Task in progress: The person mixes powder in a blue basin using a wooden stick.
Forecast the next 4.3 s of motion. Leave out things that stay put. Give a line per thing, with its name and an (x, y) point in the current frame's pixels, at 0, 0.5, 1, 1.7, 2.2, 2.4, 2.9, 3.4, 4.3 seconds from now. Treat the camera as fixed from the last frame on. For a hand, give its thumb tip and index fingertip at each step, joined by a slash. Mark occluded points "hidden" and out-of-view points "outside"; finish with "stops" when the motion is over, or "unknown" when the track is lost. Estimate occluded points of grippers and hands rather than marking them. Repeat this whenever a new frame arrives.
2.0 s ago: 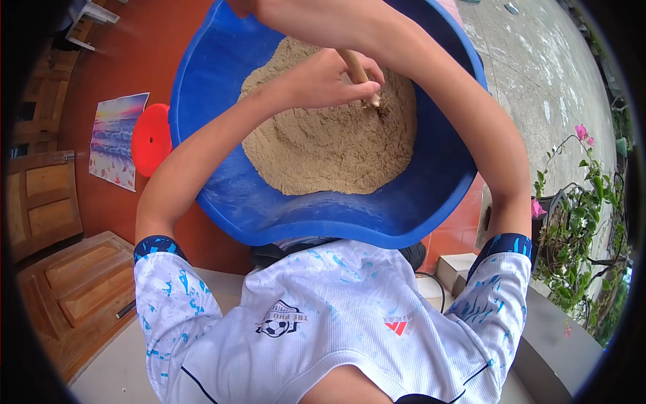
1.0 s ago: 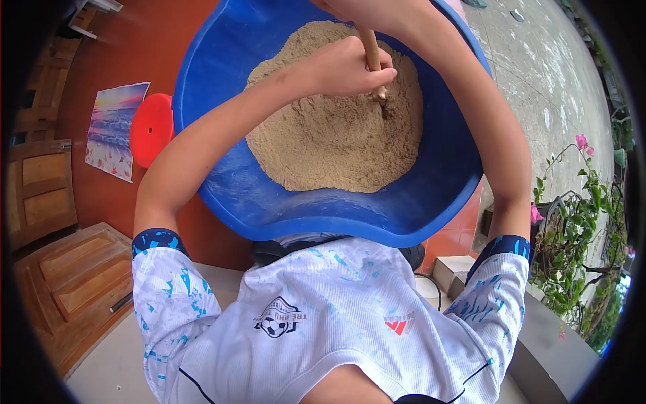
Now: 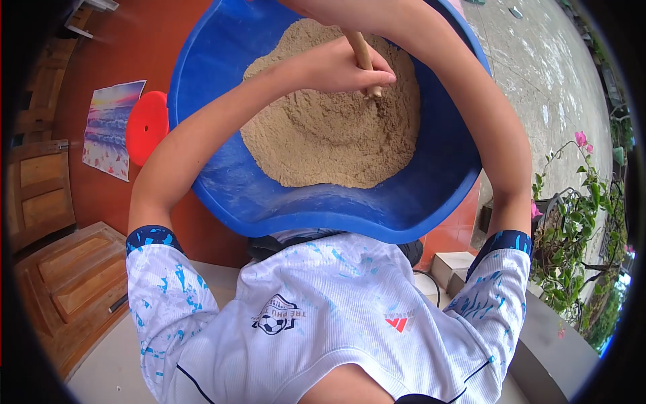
wooden stick: (360, 48) (307, 40) (353, 44) (340, 61) (336, 23) (308, 25) (366, 54) (301, 40) (250, 29)
left hand: (390, 82)/(384, 83) (313, 80)/(310, 82) (379, 79)/(373, 83) (357, 119)/(354, 123) (342, 46)/(339, 47) (307, 55)/(301, 59) (393, 97)/(380, 105) (297, 80)/(288, 86) (325, 36)/(324, 38)
right hand: outside outside outside outside outside outside outside outside (219, 66)/(231, 62)

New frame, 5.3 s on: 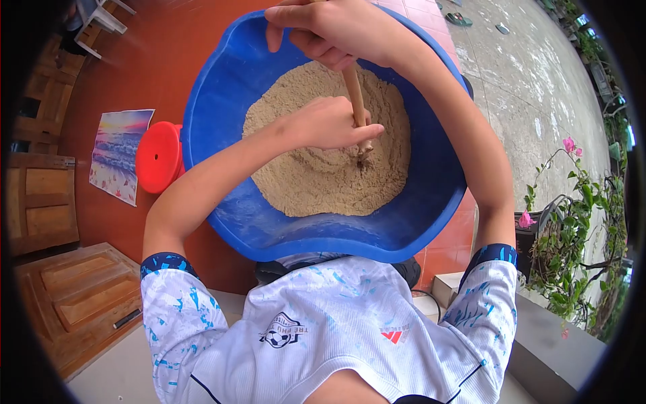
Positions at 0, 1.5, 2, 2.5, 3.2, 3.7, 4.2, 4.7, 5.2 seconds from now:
wooden stick: (354, 93) (313, 88) (334, 83) (258, 57) (301, 68) (369, 82) (354, 107) (326, 103) (347, 95)
left hand: (373, 135)/(360, 136) (318, 107)/(316, 107) (343, 120)/(340, 126) (341, 89)/(342, 87) (298, 98)/(290, 98) (331, 88)/(326, 87) (329, 81)/(324, 80) (313, 81)/(311, 82) (319, 86)/(315, 87)
right hand: (272, 17)/(282, 51) (244, 33)/(271, 51) outside/(271, 24) (249, 77)/(248, 78) outside/(270, 22) (291, 26)/(298, 38) (258, 79)/(263, 92) outside/(268, 4) outside/(289, 13)

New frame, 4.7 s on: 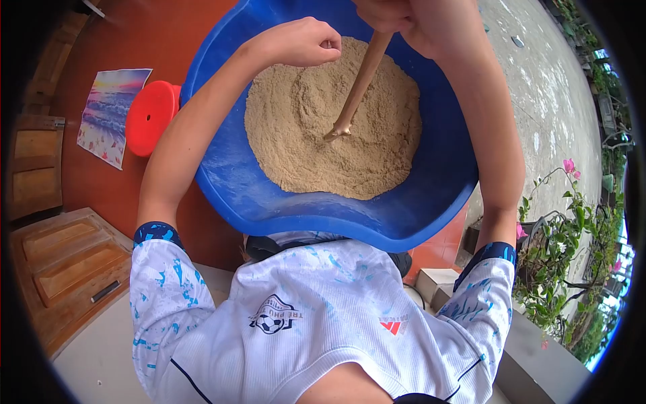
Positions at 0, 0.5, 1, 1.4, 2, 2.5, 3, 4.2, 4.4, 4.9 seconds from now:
wooden stick: (365, 73) (382, 70) (368, 92) (372, 107) (355, 96) (360, 122) (371, 107) (327, 116) (334, 104) (335, 111)
left hand: (333, 53)/(329, 54) (337, 60)/(332, 60) (341, 69)/(346, 64) (362, 137)/(389, 126) (374, 129)/(384, 123) (371, 130)/(381, 124) (370, 128)/(376, 127) (360, 123)/(382, 121) (361, 119)/(378, 113) (365, 120)/(380, 116)
right hand: outside outside outside outside/(303, 11) outside/(304, 5) outside/(300, 16) outside/(307, 6) outside outside outside

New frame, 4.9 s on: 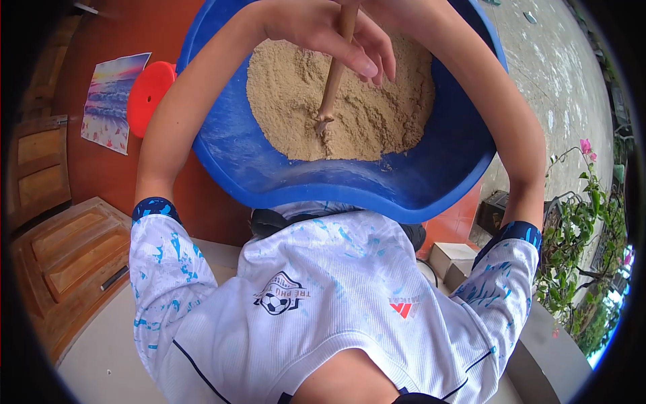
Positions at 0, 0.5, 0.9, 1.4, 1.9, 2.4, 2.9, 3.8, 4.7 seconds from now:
wooden stick: (337, 67) (320, 65) (315, 76) (301, 75) (285, 61) (266, 49) (270, 31) (289, 22) (330, 11)
left hand: (373, 79)/(389, 76) (370, 77)/(388, 73) (356, 77)/(401, 71) (358, 80)/(391, 74) (353, 82)/(384, 79) (285, 13)/(353, 36) outside/(378, 12) unknown

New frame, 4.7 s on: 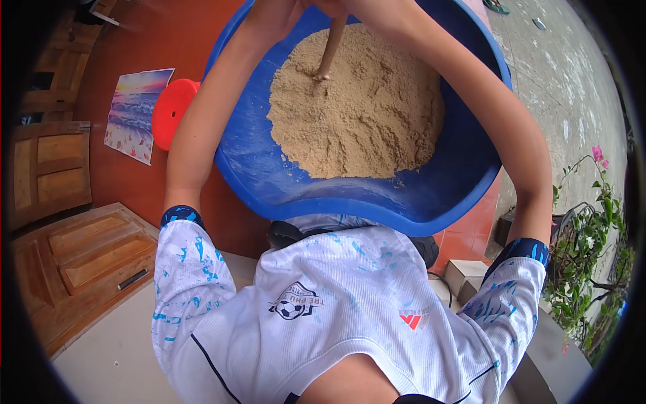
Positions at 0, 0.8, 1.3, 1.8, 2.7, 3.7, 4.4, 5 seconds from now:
wooden stick: (333, 40) (318, 14) (344, 7) outside outside (319, 15) outside (348, 17)
left hand: outside outside/(360, 1) (348, 2)/(360, 9) (343, 1)/(355, 6) (345, 3)/(357, 1) outside outside outside

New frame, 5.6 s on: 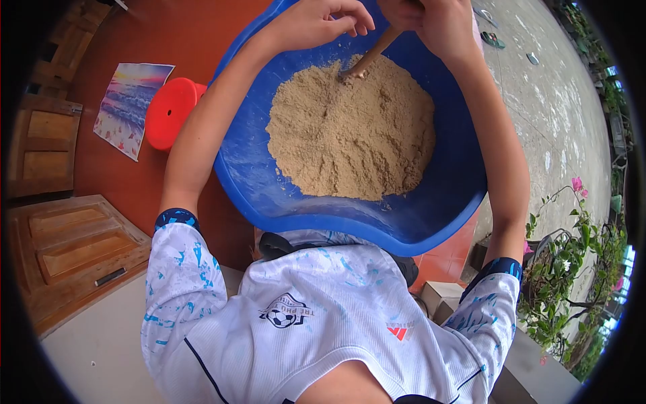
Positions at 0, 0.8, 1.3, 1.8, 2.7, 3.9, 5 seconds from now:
wooden stick: (378, 47) (393, 44) (390, 39) (418, 39) (415, 35) (414, 42) (404, 49)

